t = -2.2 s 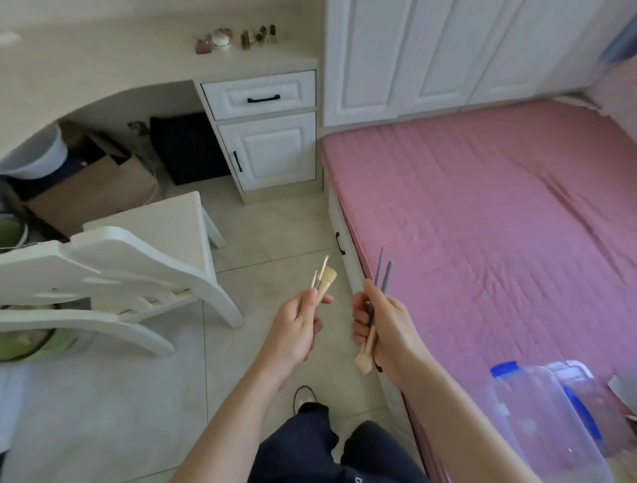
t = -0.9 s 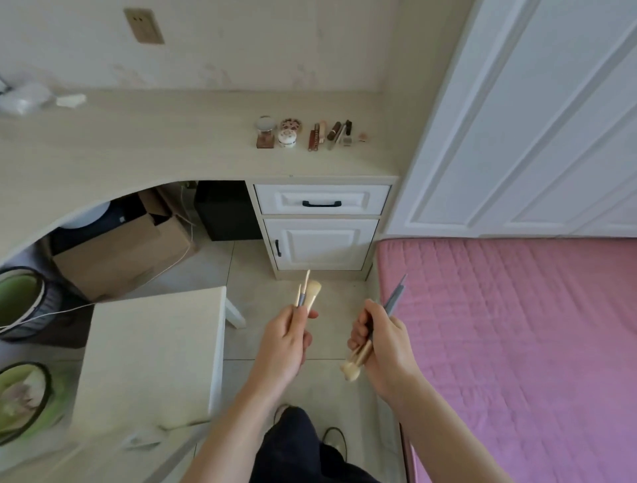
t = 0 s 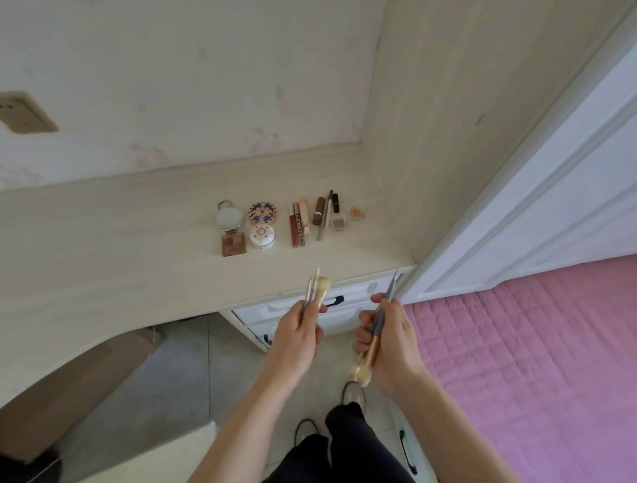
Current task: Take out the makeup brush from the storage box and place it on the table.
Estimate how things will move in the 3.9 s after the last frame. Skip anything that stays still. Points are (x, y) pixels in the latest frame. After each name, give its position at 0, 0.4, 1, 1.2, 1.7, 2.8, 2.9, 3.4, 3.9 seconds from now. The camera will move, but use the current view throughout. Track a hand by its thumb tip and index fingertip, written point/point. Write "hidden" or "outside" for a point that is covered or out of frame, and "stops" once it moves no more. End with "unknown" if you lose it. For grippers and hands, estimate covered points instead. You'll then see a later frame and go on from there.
bunch of small makeup brushes: (313, 297) (339, 237) (362, 221) (368, 230) (375, 221) stops
bunch of gray and beige makeup brushes: (377, 329) (383, 262) (389, 234) (390, 233) (384, 226) (381, 220) (382, 216) stops
left hand: (311, 299)/(327, 310) (336, 237)/(347, 245) (364, 220)/(372, 221) (372, 227)/(376, 221) (375, 217)/(381, 210) (364, 204)/(370, 207) (361, 202)/(369, 205) (316, 210)/(322, 207) (268, 221)/(269, 213)
right hand: (376, 304)/(368, 303) (380, 239)/(372, 236) (383, 217)/(379, 212) (385, 219)/(380, 213) (378, 217)/(381, 214) (383, 205)/(385, 206) (383, 202)/(381, 202) (348, 200)/(350, 199) (294, 205)/(294, 196)

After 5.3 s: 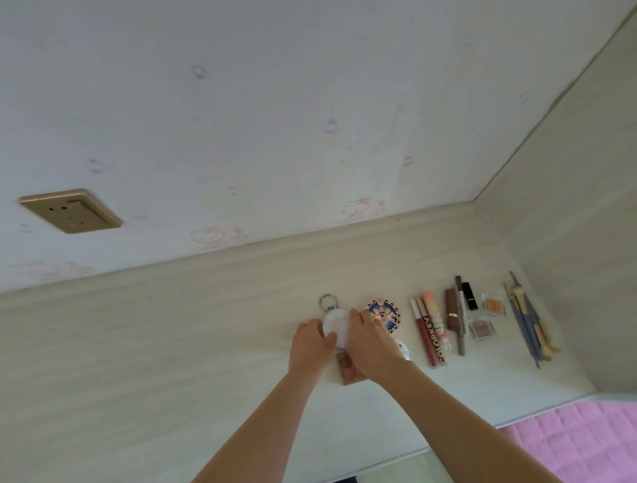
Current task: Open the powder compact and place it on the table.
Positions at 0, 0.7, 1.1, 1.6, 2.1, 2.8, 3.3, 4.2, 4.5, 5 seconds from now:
round silver compact: (336, 326) (318, 311) (246, 333) (159, 374) (148, 357) (163, 352) (152, 435) (162, 436) (155, 442) (160, 429)
left hand: (331, 336)/(329, 335) (313, 319)/(305, 312) (235, 326)/(239, 324) (159, 391)/(175, 360) (150, 376)/(157, 334) (166, 371)/(162, 325) (162, 456)/(146, 402) (169, 454)/(154, 405) (162, 459)/(149, 406) (163, 456)/(151, 400)
right hand: (355, 339)/(354, 309) (330, 323)/(328, 288) (251, 353)/(261, 309) (181, 370)/(180, 351) (138, 367)/(147, 336) (152, 366)/(152, 340) (147, 450)/(140, 425) (160, 459)/(139, 430) (145, 477)/(135, 431) (165, 447)/(143, 396)

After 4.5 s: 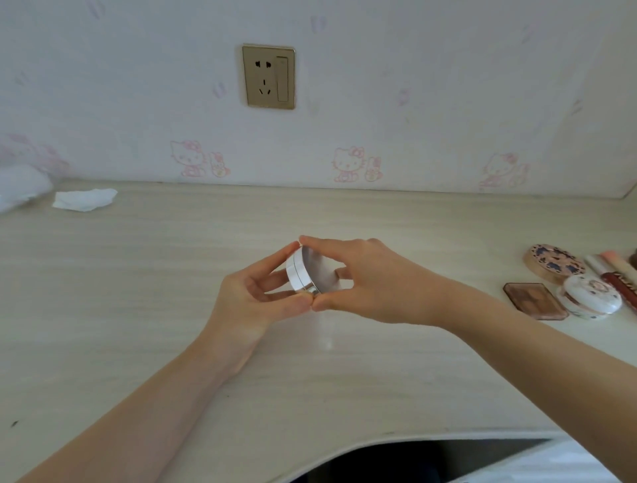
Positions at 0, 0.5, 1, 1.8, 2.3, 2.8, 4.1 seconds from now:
round silver compact: (313, 271) (313, 270) (306, 261) (324, 274) (322, 282) (324, 283) (321, 288)
left hand: (310, 303)/(301, 244) (313, 299)/(301, 243) (297, 278)/(303, 253) (307, 292)/(317, 271) (310, 301)/(311, 269) (315, 305)/(308, 269) (317, 315)/(321, 291)
right hand: (301, 300)/(294, 249) (315, 292)/(299, 229) (317, 260)/(300, 244) (316, 289)/(312, 225) (325, 245)/(309, 250) (325, 238)/(313, 249) (327, 241)/(308, 253)

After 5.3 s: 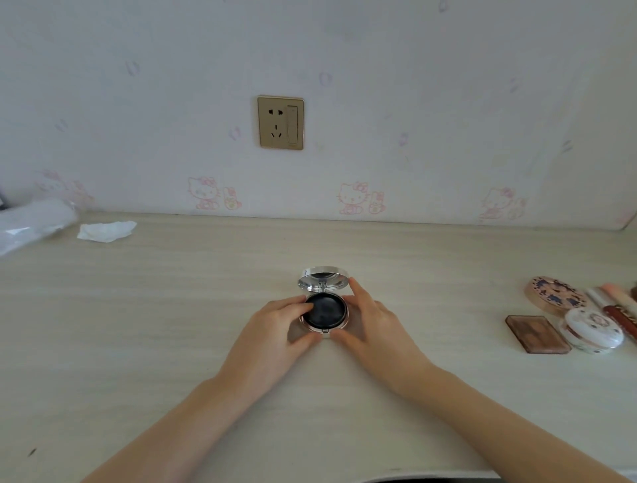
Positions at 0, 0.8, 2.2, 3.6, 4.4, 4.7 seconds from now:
round silver compact: (324, 306) (303, 254) (297, 246) stops
rose-gold compact with blue pattern: (555, 296) (555, 296) (555, 296) (551, 280) (488, 224) (430, 256)
left hand: (323, 336)/(319, 305) (298, 273)/(301, 255) (417, 295)/(421, 274) (560, 299)/(543, 280) (483, 215)/(478, 213) (422, 244)/(423, 240)
right hand: (327, 326)/(347, 272) (308, 267)/(326, 227) (470, 304)/(466, 263) (551, 289)/(567, 295) (502, 236)/(490, 239) (435, 270)/(432, 243)

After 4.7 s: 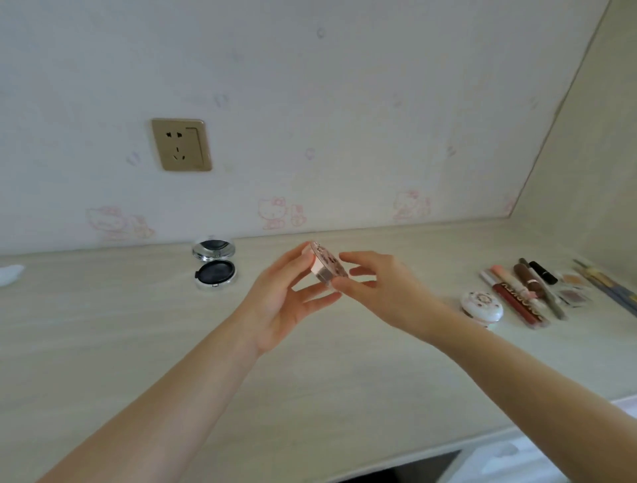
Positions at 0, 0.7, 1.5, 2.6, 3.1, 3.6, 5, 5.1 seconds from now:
rose-gold compact with blue pattern: (327, 265) (261, 326) (262, 325) (267, 339) (265, 336) stops
left hand: (317, 254)/(324, 250) (252, 334)/(259, 302) (248, 333)/(255, 302) (244, 396)/(255, 364) (261, 407)/(261, 362) (263, 405)/(262, 360) (254, 356)/(258, 327) (256, 354)/(256, 319)
right hand: (331, 278)/(331, 252) (249, 360)/(246, 292) (265, 344)/(245, 300) (267, 332)/(254, 314) (269, 306)/(255, 306) (267, 289)/(254, 298) (259, 359)/(271, 309) (256, 359)/(272, 304)

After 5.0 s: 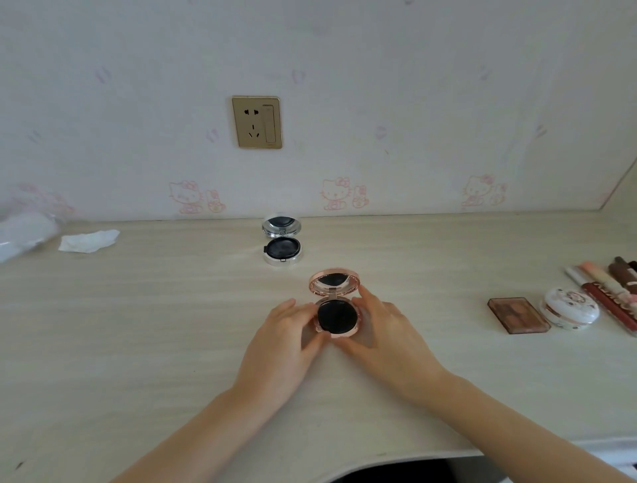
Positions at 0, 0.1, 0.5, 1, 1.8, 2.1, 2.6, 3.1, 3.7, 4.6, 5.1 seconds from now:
rose-gold compact with blue pattern: (336, 310) (336, 309) (336, 294) (332, 262) (325, 245) stops
round white floral compact: (569, 309) (569, 309) (569, 309) (569, 309) (569, 309) (569, 309) (569, 309) (570, 306) (570, 303) (484, 267) (383, 284)
left hand: (327, 329)/(331, 303) (329, 328)/(329, 295) (326, 307)/(332, 282) (315, 274)/(322, 252) (326, 276)/(321, 251) (327, 276)/(322, 248) (354, 280)/(350, 254) (484, 302)/(481, 285) (568, 316)/(544, 289) (504, 286)/(480, 239) (378, 290)/(378, 274)
right hand: (333, 332)/(344, 286) (329, 332)/(344, 281) (328, 313)/(345, 269) (321, 273)/(344, 243) (323, 259)/(341, 225) (323, 259)/(340, 224) (382, 265)/(384, 233) (529, 296)/(520, 269) (558, 307)/(572, 282) (493, 260)/(483, 255) (397, 283)/(386, 263)

